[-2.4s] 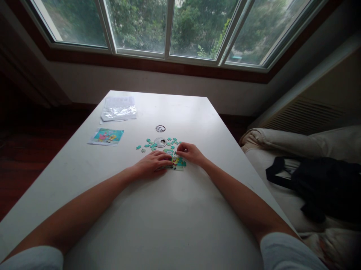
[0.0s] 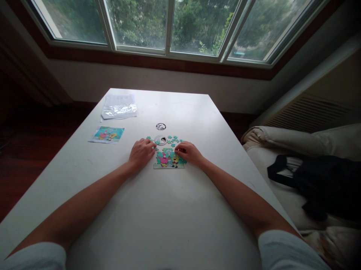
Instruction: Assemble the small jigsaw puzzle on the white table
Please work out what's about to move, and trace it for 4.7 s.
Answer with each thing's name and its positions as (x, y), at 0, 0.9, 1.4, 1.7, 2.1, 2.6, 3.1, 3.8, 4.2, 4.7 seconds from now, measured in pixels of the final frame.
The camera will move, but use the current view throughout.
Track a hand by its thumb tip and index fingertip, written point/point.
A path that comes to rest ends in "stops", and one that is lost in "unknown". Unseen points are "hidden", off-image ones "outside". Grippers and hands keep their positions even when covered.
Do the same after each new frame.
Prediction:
teal jigsaw piece: hidden hidden hidden (155, 148) (155, 149) (156, 151) (163, 153) hidden hidden hidden
left hand: (155, 149)/(157, 148) (156, 150)/(155, 150) (155, 150)/(155, 148) (155, 151)/(156, 149) (154, 152)/(157, 149) (155, 151)/(156, 150) (164, 154)/(162, 154) (166, 159)/(166, 158) (168, 168)/(174, 160) (167, 166)/(173, 161)
right hand: (176, 152)/(176, 153) (176, 152)/(175, 153) (176, 151)/(176, 153) (176, 151)/(176, 153) (176, 151)/(176, 153) (176, 151)/(176, 152) (171, 153)/(170, 151) (175, 147)/(174, 144) stops

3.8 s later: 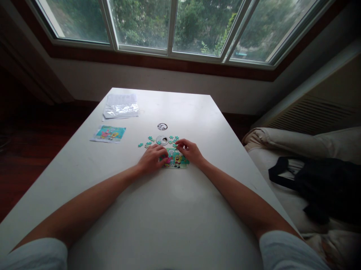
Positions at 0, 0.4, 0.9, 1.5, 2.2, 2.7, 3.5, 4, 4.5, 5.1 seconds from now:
teal jigsaw piece: (176, 146) (176, 146) (176, 147) (174, 148) (175, 150) (173, 152) hidden hidden hidden hidden
teal jigsaw piece: hidden hidden hidden hidden hidden (184, 141) (183, 144) (180, 146) (178, 149) (177, 150)
left hand: (168, 160)/(168, 158) (170, 169)/(176, 160) (168, 166)/(175, 161) (169, 166)/(173, 161) (169, 166)/(173, 161) (168, 165)/(171, 160) (170, 171)/(176, 159) stops
right hand: (177, 147)/(176, 145) (178, 146)/(177, 145) (178, 148)/(177, 147) (177, 149)/(175, 150) (177, 150)/(176, 151) (186, 143)/(183, 140) (183, 145)/(182, 144) (180, 148)/(178, 146) (178, 151)/(177, 148) (178, 151)/(176, 150)

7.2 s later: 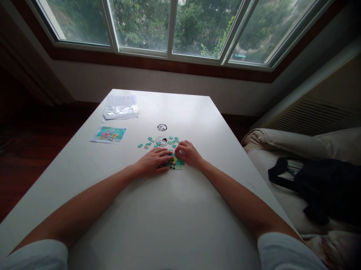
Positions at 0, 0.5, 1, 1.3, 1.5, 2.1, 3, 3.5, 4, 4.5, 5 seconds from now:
left hand: (169, 169)/(175, 159) (169, 169)/(175, 159) (169, 170)/(176, 160) (168, 170)/(176, 160) (168, 170)/(176, 160) (167, 170)/(175, 160) (166, 167)/(173, 160) (166, 167)/(173, 160) (147, 147)/(142, 148) (151, 148)/(148, 148) (150, 150)/(151, 149)
right hand: (176, 153)/(176, 154) (176, 154)/(176, 155) (178, 149)/(174, 146) (177, 149)/(176, 148) (177, 149)/(176, 148) (178, 150)/(176, 149) (178, 150)/(179, 150) (178, 150)/(176, 149) stops

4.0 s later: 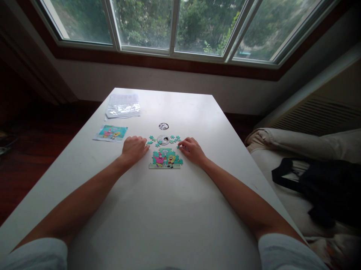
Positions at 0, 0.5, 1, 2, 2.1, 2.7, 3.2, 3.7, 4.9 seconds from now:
partly assembled cartoon jigsaw puzzle: (165, 160) (165, 160) (165, 160) (165, 160) (165, 160) (171, 156) (175, 156) (176, 156) (179, 159)
teal jigsaw piece: hidden hidden (152, 146) (153, 147) (155, 147) (158, 147) (162, 147) (170, 149) (192, 160)
left hand: (149, 146)/(144, 147) (153, 147)/(150, 147) (151, 149)/(152, 148) (152, 151)/(154, 149) (152, 151)/(155, 149) (155, 147)/(159, 147) (159, 149)/(163, 150) (170, 151)/(170, 150) (178, 168)/(186, 163)
right hand: (180, 148)/(178, 146) (181, 148)/(178, 147) (181, 148)/(178, 147) (180, 148)/(178, 147) (179, 150)/(176, 148) (179, 155)/(177, 151) (182, 152)/(183, 150) (180, 152)/(181, 149) (190, 156)/(191, 156)

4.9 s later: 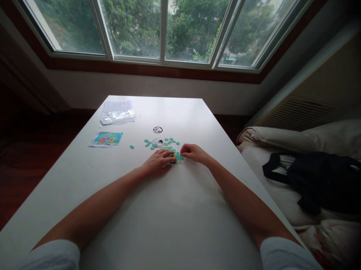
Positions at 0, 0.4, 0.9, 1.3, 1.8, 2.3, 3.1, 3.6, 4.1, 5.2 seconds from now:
partly assembled cartoon jigsaw puzzle: (171, 158) (170, 157) (170, 157) (170, 157) (170, 157) (170, 157) (166, 157) stops
left hand: (170, 166)/(177, 161) (170, 165)/(177, 161) (169, 164)/(176, 161) (169, 164)/(175, 160) (169, 164)/(175, 160) (169, 163)/(174, 160) (166, 157)/(170, 157) (148, 143)/(150, 142) (153, 147)/(156, 145) (153, 146)/(155, 146)
right hand: (181, 155)/(182, 154) (182, 159)/(184, 159) (181, 159)/(182, 159) (180, 160)/(182, 159) (181, 160)/(183, 159) (181, 147)/(181, 149) (175, 139)/(174, 139) (175, 141)/(173, 138) (174, 144)/(172, 142) (176, 145)/(176, 143)

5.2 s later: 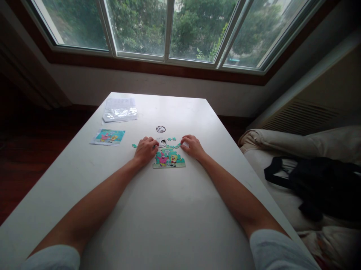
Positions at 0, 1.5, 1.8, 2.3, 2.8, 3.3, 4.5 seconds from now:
teal jigsaw piece: (157, 146) (180, 151) (180, 153) (180, 154) (180, 154) (180, 154) hidden
left hand: (157, 147)/(159, 146) (170, 164)/(175, 160) (170, 164)/(175, 159) (170, 164)/(175, 159) (170, 164)/(175, 159) (169, 163)/(175, 159) (169, 157)/(173, 157)
right hand: (182, 146)/(181, 144) (181, 152)/(180, 150) (181, 154)/(180, 154) (180, 155)/(180, 154) (180, 156)/(180, 155) (181, 149)/(180, 149) (176, 150)/(173, 148)

